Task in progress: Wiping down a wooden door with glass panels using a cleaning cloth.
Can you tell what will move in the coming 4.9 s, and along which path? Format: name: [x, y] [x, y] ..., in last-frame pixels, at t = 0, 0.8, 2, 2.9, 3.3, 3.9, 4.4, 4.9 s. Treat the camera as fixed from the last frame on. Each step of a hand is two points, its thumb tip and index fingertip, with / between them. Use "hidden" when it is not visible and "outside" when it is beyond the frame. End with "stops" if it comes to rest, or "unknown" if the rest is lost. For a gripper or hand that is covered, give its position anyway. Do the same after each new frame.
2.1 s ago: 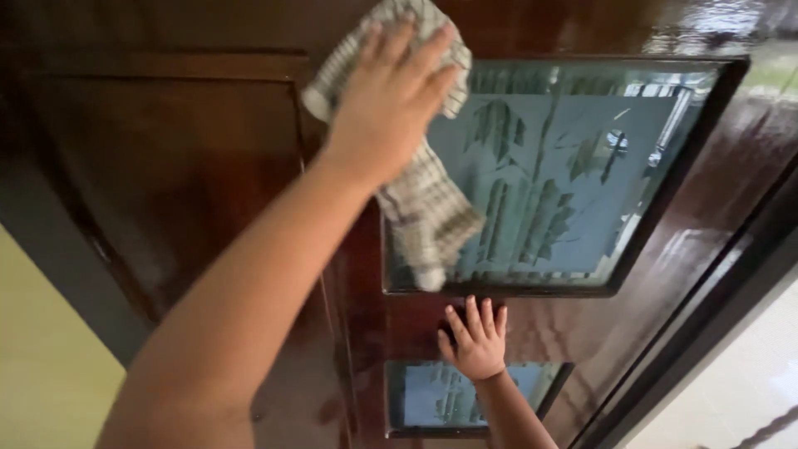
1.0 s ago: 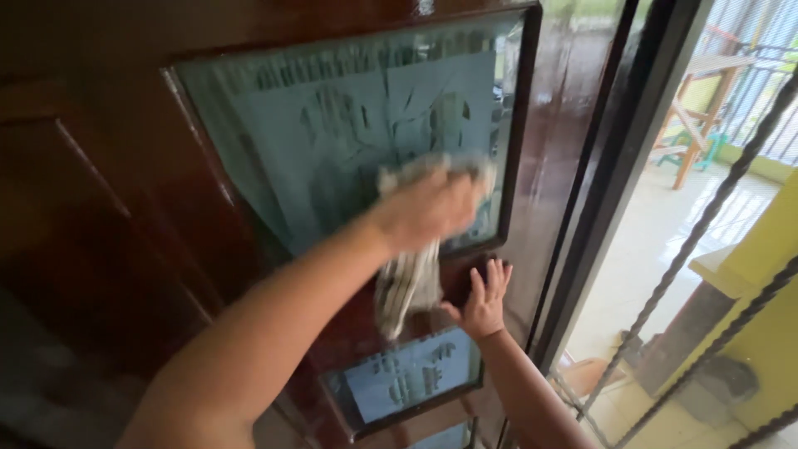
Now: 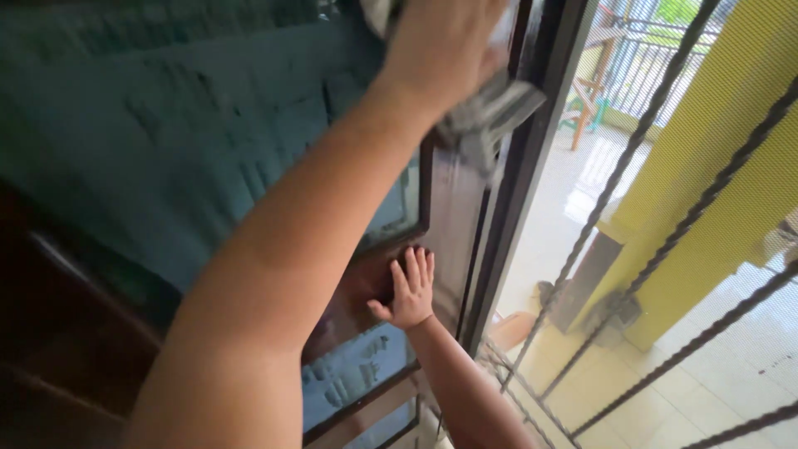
checkered cleaning cloth: [468, 81] hidden [496, 244] [410, 254] [346, 209] [437, 171] [458, 240] [420, 308]
right hand: [368, 302]/[394, 259] [369, 309]/[394, 266] [388, 329]/[391, 285] [422, 302]/[429, 274] [298, 329]/[318, 294] [420, 196]/[425, 160] [457, 241]/[465, 214] [417, 309]/[417, 296]

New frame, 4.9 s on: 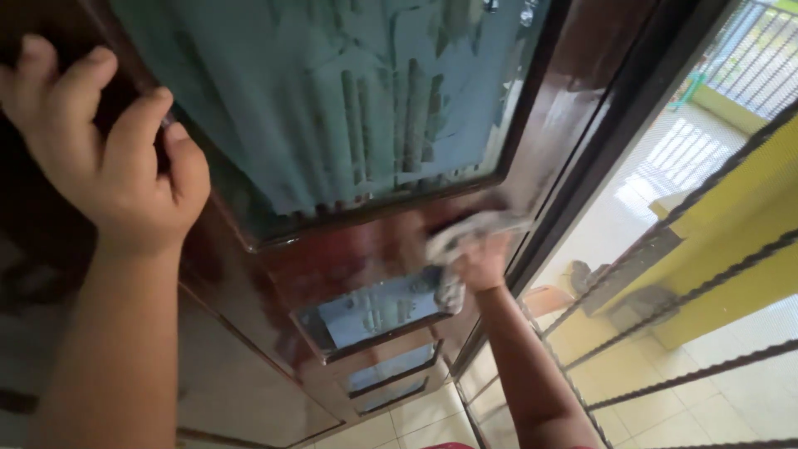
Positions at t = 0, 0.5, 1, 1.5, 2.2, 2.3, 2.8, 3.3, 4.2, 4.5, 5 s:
checkered cleaning cloth: [464, 246] [365, 254] [385, 246] [243, 311] [91, 167] [54, 131] [46, 262] [114, 307] [63, 325] outside outside
left hand: [174, 130]/[161, 95] [202, 185]/[201, 157] [221, 346]/[221, 333] [285, 366]/[270, 344] unknown
right hand: [460, 246]/[464, 233] [370, 262]/[362, 244] [365, 255]/[386, 225] [270, 326]/[260, 313] [245, 260]/[239, 236] [248, 255]/[249, 221] [252, 262]/[257, 232] [253, 260]/[261, 231] [252, 257]/[262, 228] [251, 255]/[260, 226] [259, 250]/[265, 222]

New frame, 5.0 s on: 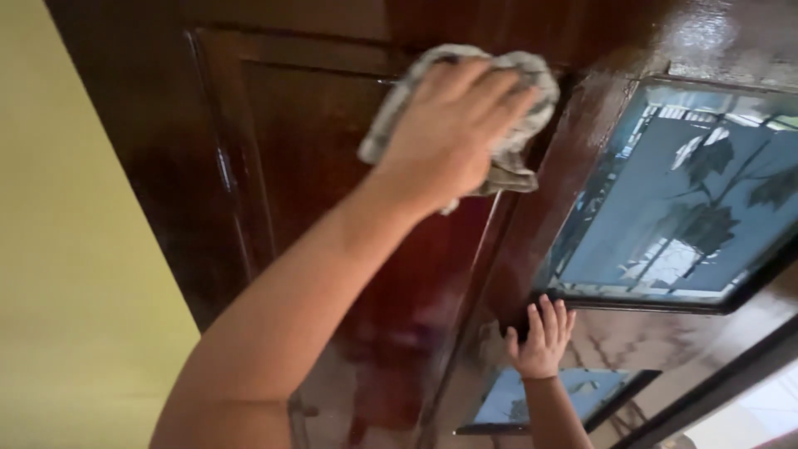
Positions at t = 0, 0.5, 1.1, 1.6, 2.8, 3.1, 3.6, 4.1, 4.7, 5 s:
checkered cleaning cloth: [468, 118] [439, 314] [297, 119] [303, 350] [224, 131] [285, 320] [319, 224] [437, 307] [443, 386] [446, 414]
left hand: [480, 131]/[523, 91] [454, 337]/[461, 320] [296, 145]/[295, 103] [313, 364]/[309, 344] [276, 117]/[271, 95] [315, 348]/[321, 324] [349, 251]/[371, 220] [456, 327]/[473, 308] [422, 369]/[423, 363] [432, 396]/[442, 386]
right hand: [512, 325]/[532, 304] [513, 328]/[534, 307] [508, 316]/[529, 293] [510, 311]/[529, 288] [523, 310]/[545, 287] [519, 312]/[540, 289] [521, 314]/[542, 291] [525, 314]/[549, 290] [452, 441]/[469, 369] [470, 415]/[477, 400]

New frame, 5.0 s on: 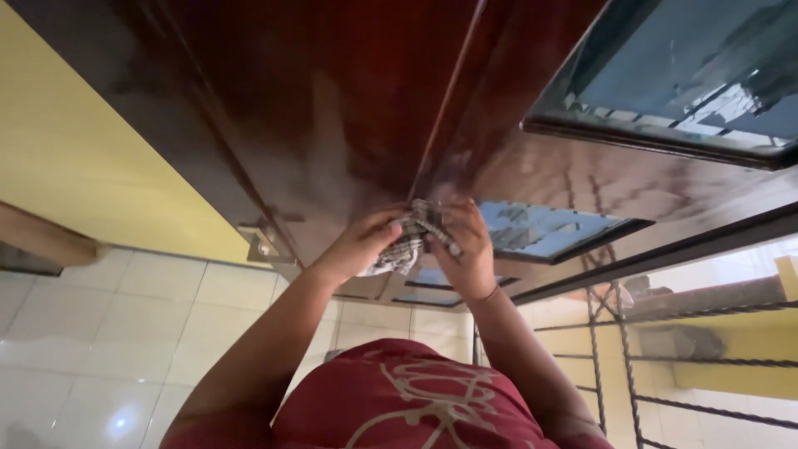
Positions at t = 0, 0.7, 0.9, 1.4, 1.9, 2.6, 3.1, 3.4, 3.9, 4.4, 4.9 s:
checkered cleaning cloth: [409, 239] [431, 297] [445, 281] [446, 277] [439, 298] [468, 332] [449, 284] [444, 267] [369, 254] [394, 268] [412, 288]
left hand: [396, 221]/[410, 213] [420, 274]/[405, 255] [464, 318]/[440, 279] [440, 282]/[436, 282] [407, 291]/[411, 281] [458, 322]/[477, 320] [443, 274]/[457, 266] [417, 262]/[439, 246] [360, 255]/[364, 252] [384, 235]/[389, 228] [296, 233]/[356, 222]
right hand: [433, 243]/[442, 229] [445, 283]/[447, 279] [451, 289]/[448, 272] [462, 283]/[459, 272] [487, 286]/[479, 274] [496, 302]/[477, 306] [452, 328]/[482, 261] [413, 302]/[407, 289] [430, 272]/[424, 259] [423, 316]/[397, 275] [456, 255]/[428, 236]

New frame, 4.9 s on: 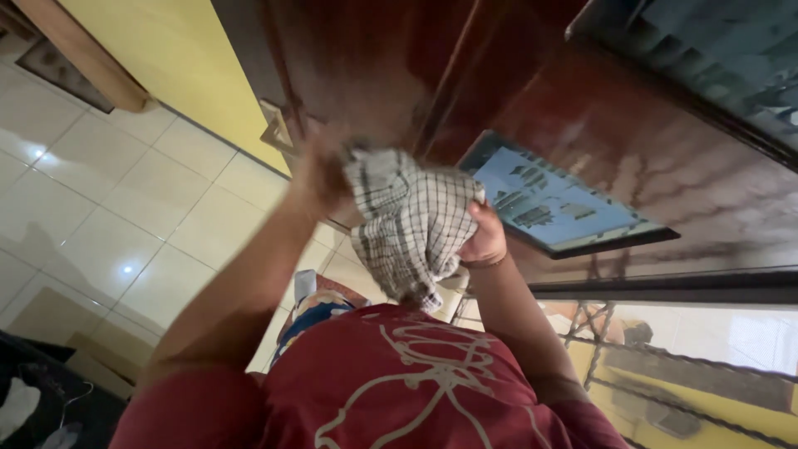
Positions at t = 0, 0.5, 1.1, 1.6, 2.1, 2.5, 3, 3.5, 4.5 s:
checkered cleaning cloth: [411, 224] [421, 197] [416, 202] [416, 183] [403, 211] [409, 172] [413, 193] [394, 197] [415, 177]
left hand: [316, 122]/[381, 134] [371, 176]/[368, 163] [337, 161]/[341, 148] [339, 134]/[339, 126] [348, 149]/[351, 129] [359, 137]/[375, 118] [406, 174]/[421, 153] [364, 169]/[390, 126] [383, 163]/[401, 140]
right hand: [472, 206]/[450, 178] [515, 190]/[493, 171] [507, 196]/[546, 184] [511, 195]/[520, 189] [485, 203]/[492, 201] [468, 198]/[503, 169] [467, 187]/[508, 144] [448, 199]/[436, 202] [442, 191]/[445, 160]

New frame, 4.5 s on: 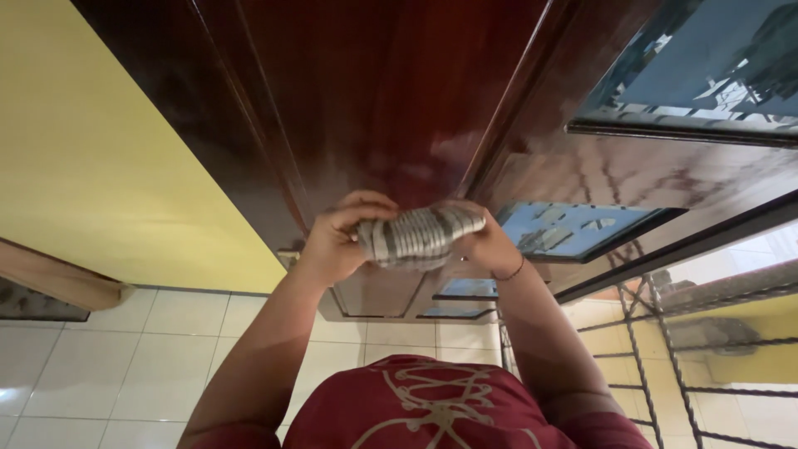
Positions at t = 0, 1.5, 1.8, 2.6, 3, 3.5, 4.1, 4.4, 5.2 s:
checkered cleaning cloth: [418, 237] [477, 7] outside outside outside outside [310, 17] [353, 27] [475, 6]
left hand: [389, 241]/[396, 218] [489, 44]/[536, 15] outside outside outside outside [360, 43]/[348, 9] [395, 45]/[374, 2] [499, 52]/[531, 12]
right hand: [444, 235]/[434, 209] [613, 12]/outside outside outside outside outside outside outside [493, 105]/[540, 78]

